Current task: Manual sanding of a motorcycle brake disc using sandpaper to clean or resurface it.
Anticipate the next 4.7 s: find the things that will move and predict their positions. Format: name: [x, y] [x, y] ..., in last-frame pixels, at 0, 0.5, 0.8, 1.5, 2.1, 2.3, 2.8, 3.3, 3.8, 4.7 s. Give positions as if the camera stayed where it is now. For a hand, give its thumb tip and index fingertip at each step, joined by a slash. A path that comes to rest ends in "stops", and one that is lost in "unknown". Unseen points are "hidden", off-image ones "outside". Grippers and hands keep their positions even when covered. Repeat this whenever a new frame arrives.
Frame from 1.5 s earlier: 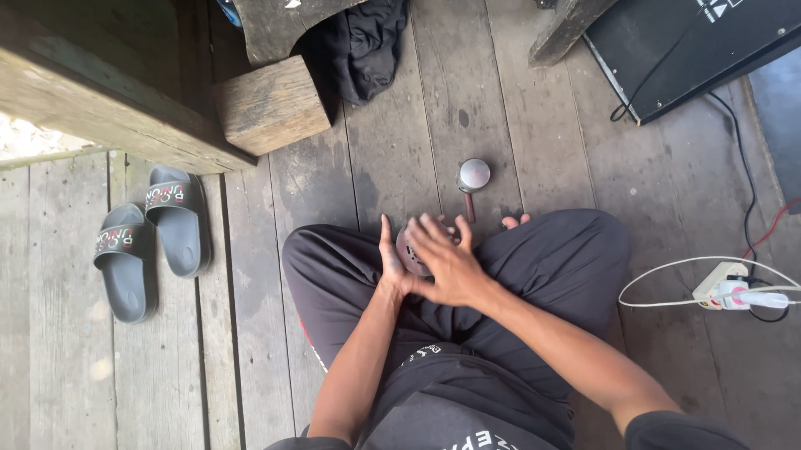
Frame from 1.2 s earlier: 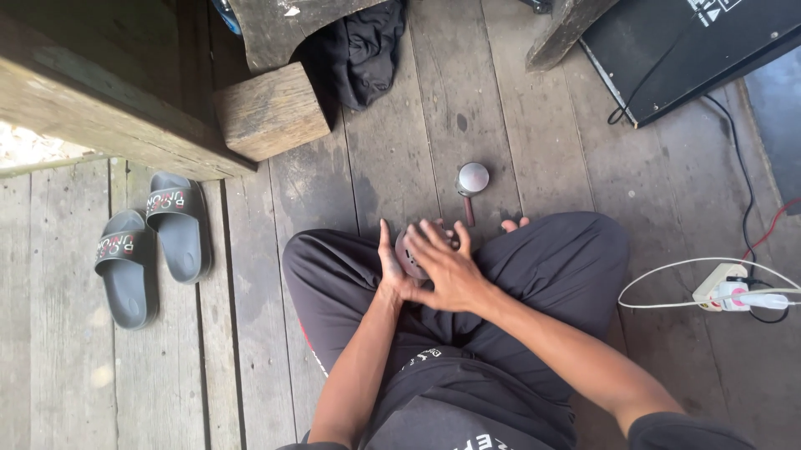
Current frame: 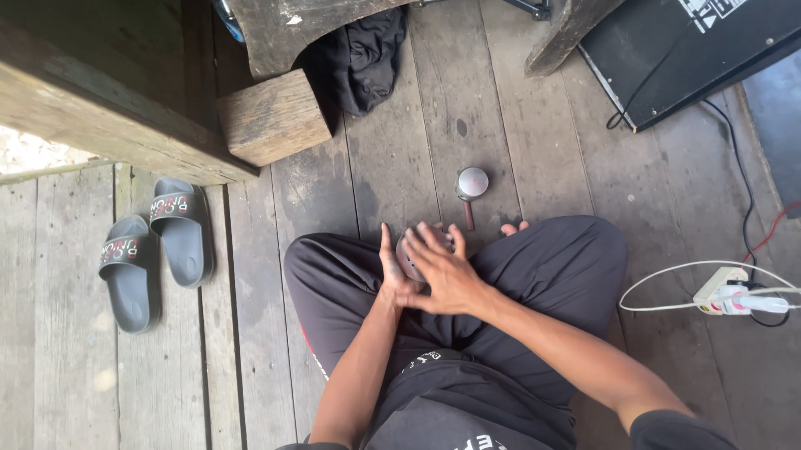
right hand: [397, 303]/[405, 244] [404, 289]/[415, 236] [402, 298]/[415, 239] [403, 288]/[411, 239] [401, 307]/[404, 252] [400, 299]/[405, 245] [402, 298]/[408, 242] [405, 280]/[415, 236] [409, 278]/[416, 236] [401, 305]/[402, 245]

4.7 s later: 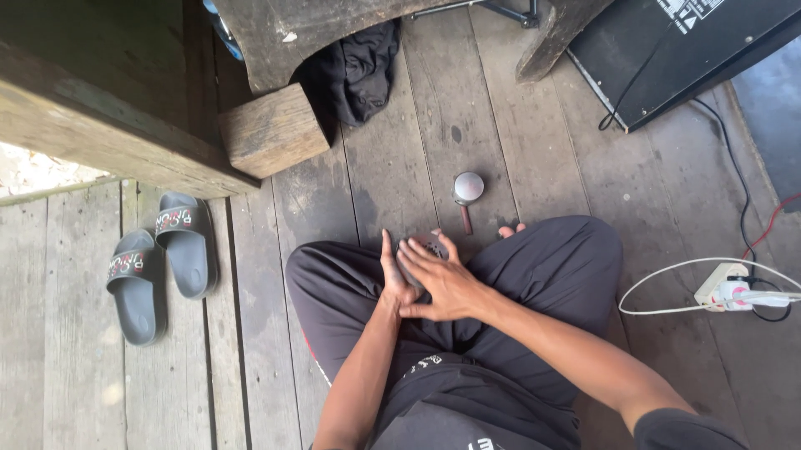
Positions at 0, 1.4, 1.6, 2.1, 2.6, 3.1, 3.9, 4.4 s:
right hand: [400, 314]/[401, 255] [409, 283]/[424, 242] [403, 299]/[414, 254] [404, 296]/[408, 254] [404, 305]/[415, 255] [400, 317]/[411, 262] [398, 313]/[409, 263] [398, 307]/[411, 257]

